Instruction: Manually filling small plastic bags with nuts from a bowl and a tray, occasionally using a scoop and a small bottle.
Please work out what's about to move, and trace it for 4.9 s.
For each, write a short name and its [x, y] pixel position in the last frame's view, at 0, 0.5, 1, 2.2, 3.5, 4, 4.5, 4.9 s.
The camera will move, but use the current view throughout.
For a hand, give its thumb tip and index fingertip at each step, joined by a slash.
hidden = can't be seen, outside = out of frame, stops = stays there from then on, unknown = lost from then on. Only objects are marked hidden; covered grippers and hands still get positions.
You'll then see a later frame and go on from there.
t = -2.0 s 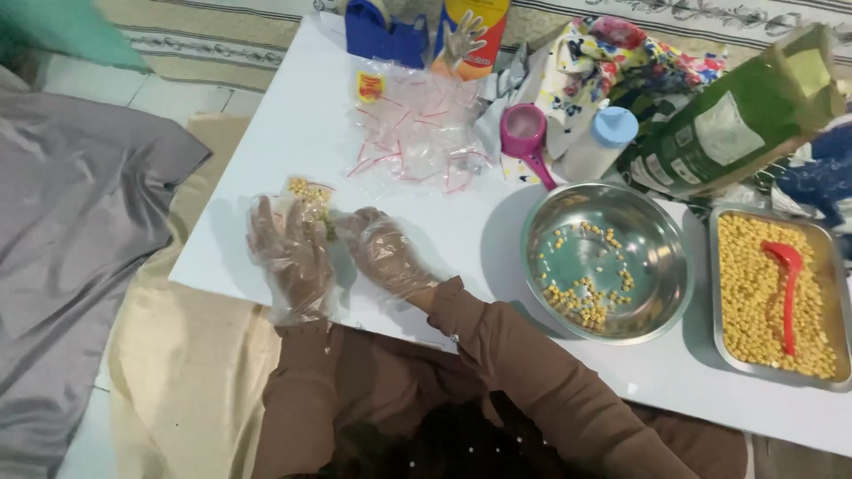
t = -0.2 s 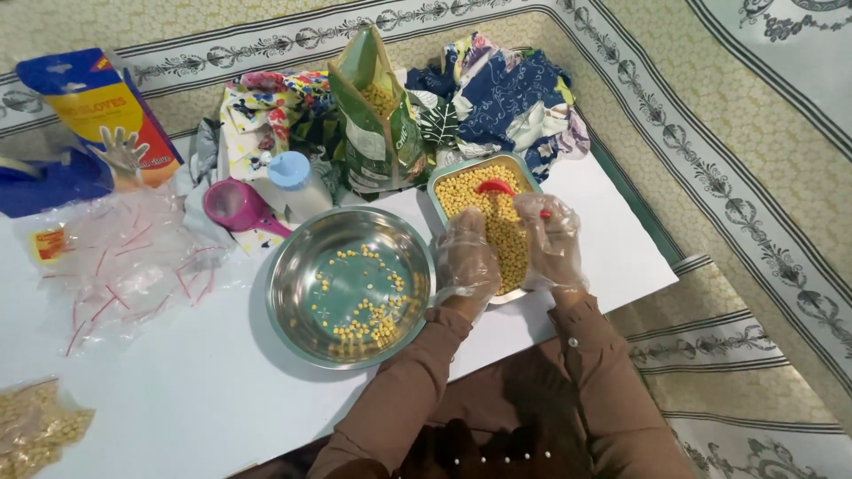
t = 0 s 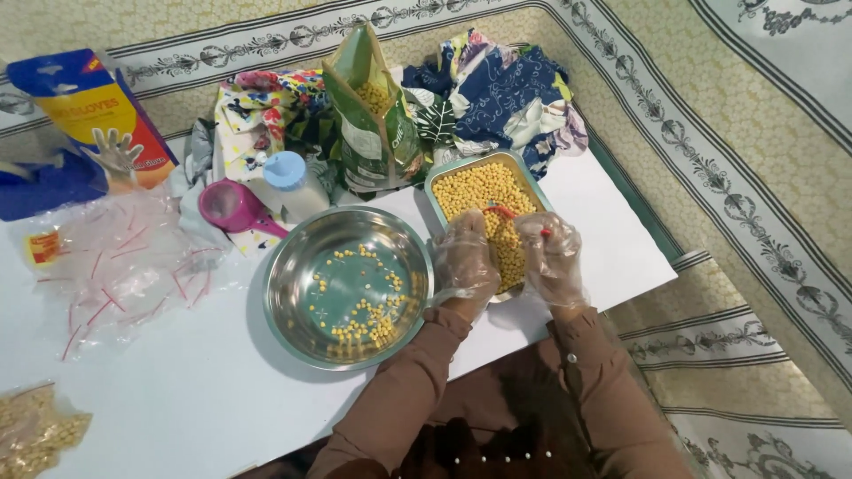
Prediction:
red plastic scoop: [514, 218] [517, 219] [542, 226] [345, 269] [538, 233] [539, 247] [552, 243] [529, 237]
left hand: [497, 249]/[487, 235] [492, 246]/[488, 229] [500, 245]/[487, 217] [311, 304]/[304, 277] [485, 253]/[492, 240] [499, 254]/[492, 241] [488, 245]/[489, 233] [480, 235]/[476, 221]
right hand: [530, 216]/[514, 228] [523, 218]/[519, 229] [603, 202]/[574, 219] [384, 255]/[372, 264] [539, 242]/[532, 251] [595, 226]/[573, 241] [613, 217]/[590, 235] [590, 204]/[569, 226]

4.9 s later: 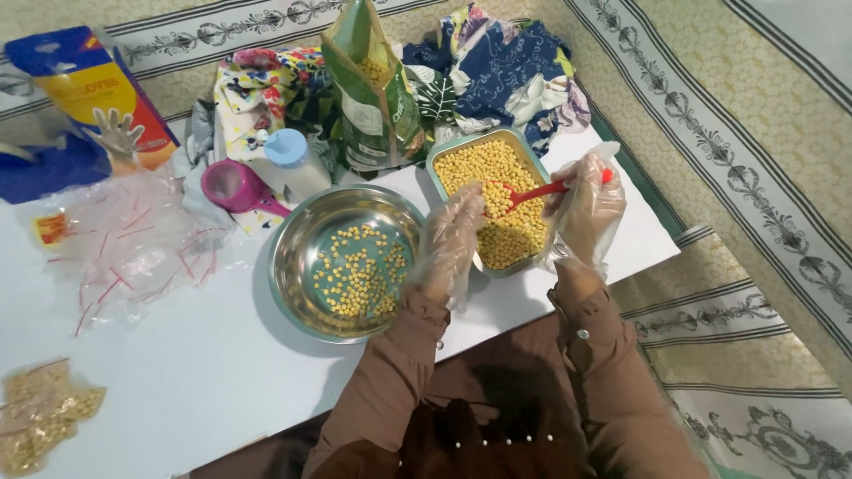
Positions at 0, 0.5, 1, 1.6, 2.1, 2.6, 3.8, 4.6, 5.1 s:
red plastic scoop: [530, 194] [364, 223] [350, 229] [523, 158] [526, 193] [545, 198] [348, 228] [479, 169] [520, 173]
left hand: [481, 192]/[478, 182] [317, 238]/[311, 221] [320, 251]/[312, 237] [485, 190]/[475, 187] [494, 208]/[489, 198] [494, 205]/[491, 201] [312, 263]/[307, 237] [433, 221]/[419, 196] [490, 221]/[482, 207]
right hand: [591, 156]/[570, 179] [407, 189]/[392, 206] [393, 222]/[389, 231] [553, 165]/[542, 169] [552, 188]/[536, 197] [608, 173]/[582, 189] [389, 219]/[389, 227] [527, 166]/[520, 167] [545, 178]/[537, 177]

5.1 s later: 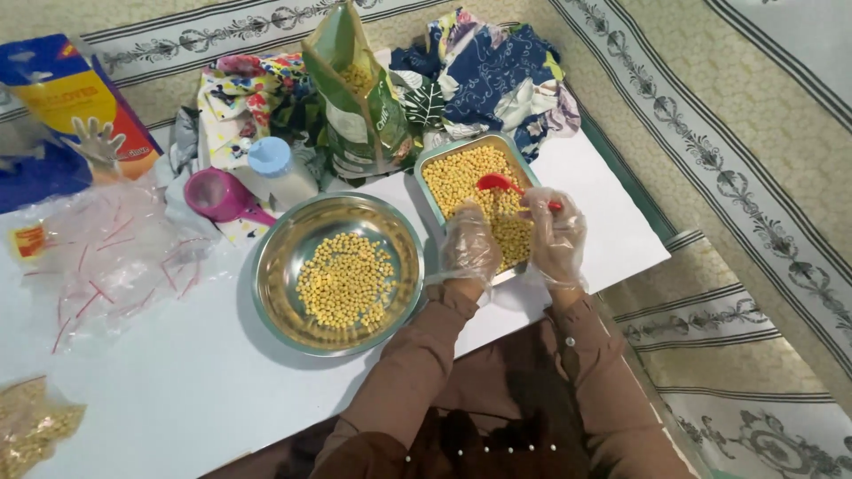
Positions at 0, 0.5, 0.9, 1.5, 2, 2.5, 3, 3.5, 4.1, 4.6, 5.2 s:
red plastic scoop: [510, 188] [527, 213] [533, 210] [449, 213] [329, 255] [369, 232] [512, 183] [512, 219] [537, 217] [500, 207] [340, 245]
left hand: [482, 234]/[474, 219] [481, 230]/[482, 213] [486, 217]/[484, 198] [404, 234]/[394, 205] [301, 276]/[288, 257] [324, 253]/[310, 237] [485, 245]/[476, 220] [494, 234]/[489, 224] [500, 218]/[495, 202] [462, 218]/[450, 197] [296, 269]/[298, 249]
right hand: [535, 192]/[527, 192] [576, 194]/[558, 211] [590, 179]/[574, 199] [505, 179]/[488, 199] [371, 235]/[375, 243] [419, 210]/[414, 215] [528, 185]/[526, 189] [523, 229]/[520, 229] [602, 191]/[578, 209] [561, 169]/[538, 196] [380, 230]/[379, 230]

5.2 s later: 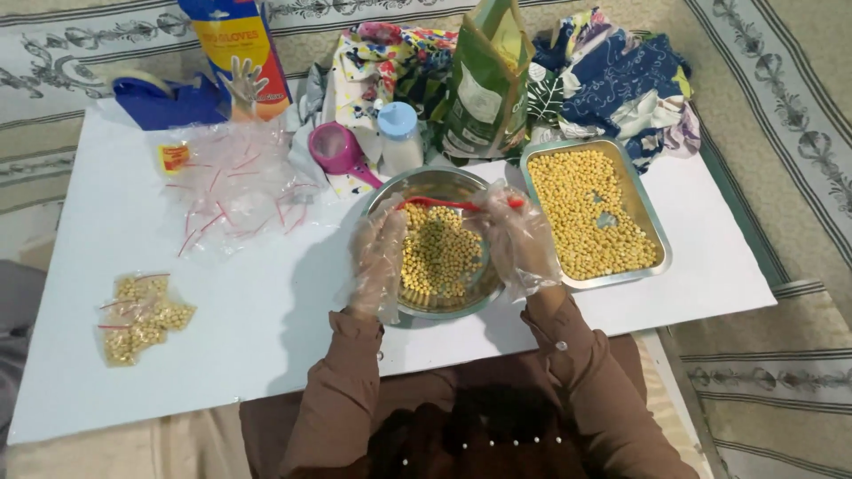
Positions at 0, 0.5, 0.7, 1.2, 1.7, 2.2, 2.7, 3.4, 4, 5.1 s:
red plastic scoop: [447, 204] [465, 201] [509, 191] [608, 170] [590, 192] [587, 197] [582, 203] stops
small bottle with blue cap: [401, 140] [401, 140] [401, 140] [401, 140] [401, 140] [401, 140] [401, 140] [396, 134] [392, 139] [438, 167]
left hand: [399, 219]/[402, 201] [422, 209]/[413, 191] [479, 206]/[463, 182] [588, 203]/[573, 163] [582, 210]/[578, 196] [569, 221]/[557, 225] [471, 224]/[466, 232] [433, 148]/[402, 112] [427, 145]/[372, 100] [380, 201]/[386, 184]
right hand: [492, 196]/[490, 196] [516, 198]/[513, 205] [565, 196]/[555, 202] [626, 197]/[620, 207] [588, 223]/[589, 219] [547, 164]/[554, 151] [412, 166]/[438, 116] [370, 143]/[381, 123] [420, 134]/[403, 111] [404, 172]/[454, 114]

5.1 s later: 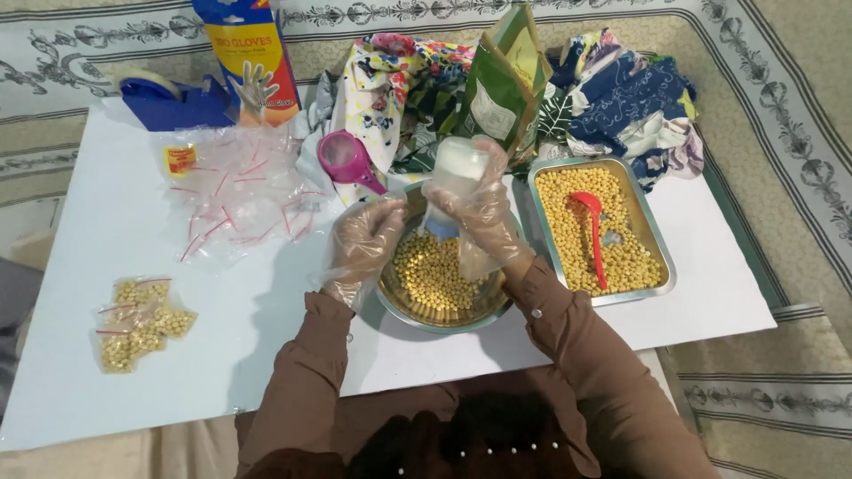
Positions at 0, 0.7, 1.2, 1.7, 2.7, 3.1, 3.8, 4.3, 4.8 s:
small bottle with blue cap: [453, 186] [420, 169] [407, 156] [398, 159] stops
left hand: [393, 217]/[399, 200] [431, 201]/[400, 138] [414, 151]/[397, 126] [447, 246]/[450, 217] [420, 234]/[436, 212] [424, 279]/[413, 259] [429, 249]/[438, 224] [444, 266]/[438, 225] [426, 257]/[437, 246]
right hand: [420, 190]/[471, 135] [430, 119]/[412, 142] [417, 122]/[405, 138] [425, 253]/[404, 208] [446, 239]/[437, 228] [460, 312]/[447, 230] [447, 240]/[453, 240] [450, 272]/[425, 220] [441, 264]/[433, 252]

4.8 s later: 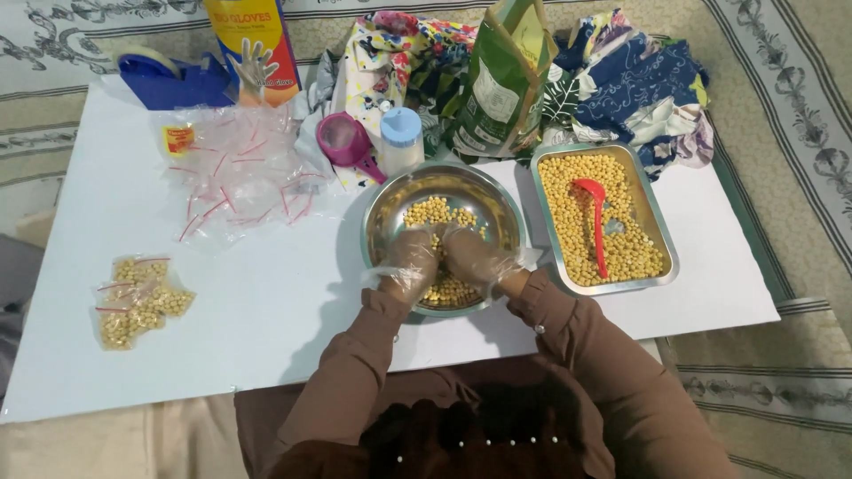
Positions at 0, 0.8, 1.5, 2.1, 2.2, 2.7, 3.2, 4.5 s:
left hand: [429, 242]/[440, 231] [417, 269]/[412, 240] [435, 208]/[434, 198] [414, 289]/[409, 248] [424, 278]/[416, 241] [422, 248]/[431, 226] [417, 221]/[431, 190] [418, 247]/[424, 225]
right hand: [444, 249]/[437, 237] [460, 286]/[429, 202] [436, 232]/[446, 224] [470, 298]/[451, 226] [459, 291]/[472, 251] [445, 251]/[438, 235] [436, 211]/[435, 188] [442, 229]/[447, 239]

